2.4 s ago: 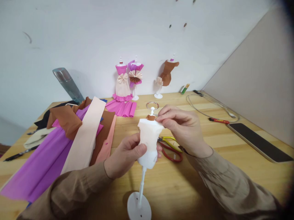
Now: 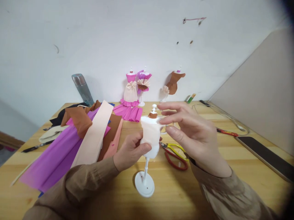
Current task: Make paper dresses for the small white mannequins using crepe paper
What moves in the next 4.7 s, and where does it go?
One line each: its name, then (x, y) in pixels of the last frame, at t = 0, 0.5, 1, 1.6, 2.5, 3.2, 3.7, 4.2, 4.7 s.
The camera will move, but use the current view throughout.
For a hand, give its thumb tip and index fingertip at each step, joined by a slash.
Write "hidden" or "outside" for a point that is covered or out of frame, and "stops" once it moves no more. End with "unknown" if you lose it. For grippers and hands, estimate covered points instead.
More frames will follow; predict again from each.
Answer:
small white mannequin with cream paper bodice: (150, 141) (151, 141) (148, 137) (143, 136) (141, 143) (144, 135) (145, 134) (142, 131) (140, 132)
left hand: (155, 144)/(160, 139) (155, 145)/(159, 141) (146, 132)/(152, 138) (143, 132)/(149, 130) (137, 138)/(150, 141) (146, 135)/(151, 132) (148, 134)/(151, 130) (144, 136)/(150, 131) (140, 126)/(134, 137)
right hand: (166, 126)/(161, 126) (166, 125)/(163, 124) (156, 130)/(163, 136) (142, 133)/(156, 135) (153, 130)/(153, 133) (148, 128)/(149, 135) (149, 129)/(155, 138) (143, 132)/(144, 132) (141, 132)/(143, 134)

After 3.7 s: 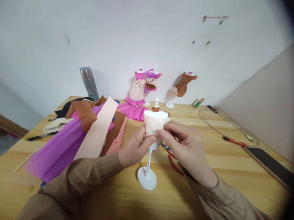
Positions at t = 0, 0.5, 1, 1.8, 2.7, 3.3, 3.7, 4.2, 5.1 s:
small white mannequin with cream paper bodice: (154, 134) (152, 131) (150, 131) (150, 129) (144, 133) (144, 143) stops
magenta crepe paper sheet: (112, 126) (112, 126) (112, 126) (112, 126) (112, 126) hidden hidden hidden (101, 121)
left hand: (158, 135)/(160, 131) (152, 136)/(159, 132) (149, 126)/(141, 137) (150, 125)/(144, 137) (143, 125)/(145, 131) unknown
right hand: (159, 129)/(164, 140) (151, 132)/(151, 132) (149, 132)/(150, 134) (152, 129)/(152, 133) (145, 127)/(145, 132) (145, 142)/(149, 146) (152, 148)/(154, 152) (151, 154)/(159, 160) (152, 156)/(156, 163)

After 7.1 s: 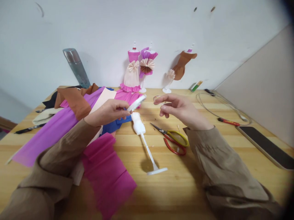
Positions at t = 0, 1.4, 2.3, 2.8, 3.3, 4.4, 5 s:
white tape roll: (136, 103) (131, 97) stops
left hand: (131, 113)/(129, 116) (130, 107)/(127, 112) stops
right hand: (158, 109)/(155, 106) (153, 122)/(145, 123) (169, 126)/(168, 131) (152, 129)/(147, 132) unknown

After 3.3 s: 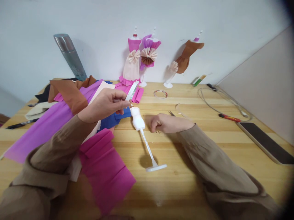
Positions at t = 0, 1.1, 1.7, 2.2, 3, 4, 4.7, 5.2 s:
white tape roll: (132, 92) (132, 92) (131, 91) (133, 91) (145, 104) (151, 109) (149, 105) (140, 80)
left hand: (130, 104)/(127, 109) (130, 103)/(128, 108) (130, 103)/(127, 108) (131, 105)/(124, 111) (142, 114)/(142, 120) (143, 113)/(144, 112) (141, 114)/(140, 116) (124, 93)/(129, 98)

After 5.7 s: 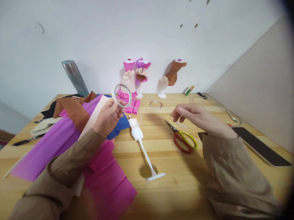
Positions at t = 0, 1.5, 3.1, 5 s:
white tape roll: (122, 95) (174, 103) (143, 92) (144, 90)
scissors with red and yellow handles: (181, 137) (193, 129) (166, 154) (166, 154)
white tape strip: hidden (163, 126) (174, 119) hidden
left hand: (120, 101)/(120, 103) (172, 107)/(172, 110) (140, 93)/(142, 98) (141, 90)/(142, 93)
right hand: (174, 111)/(175, 118) (185, 129)/(182, 125) (176, 124)/(181, 127) unknown

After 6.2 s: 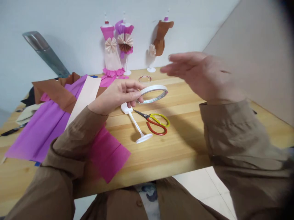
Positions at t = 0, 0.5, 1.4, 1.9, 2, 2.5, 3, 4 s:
white tape roll: (153, 94) (146, 92) (143, 87) (131, 74) (135, 78) stops
left hand: (146, 97)/(147, 94) (136, 93)/(136, 93) (133, 94)/(129, 95) (127, 83)/(122, 86) (127, 83)/(123, 85) stops
right hand: (202, 59)/(172, 60) (150, 84)/(151, 93) (149, 77)/(149, 87) (154, 70)/(155, 73) (146, 74)/(144, 78) (157, 72)/(164, 86) (158, 111)/(155, 114) (141, 106)/(140, 104)

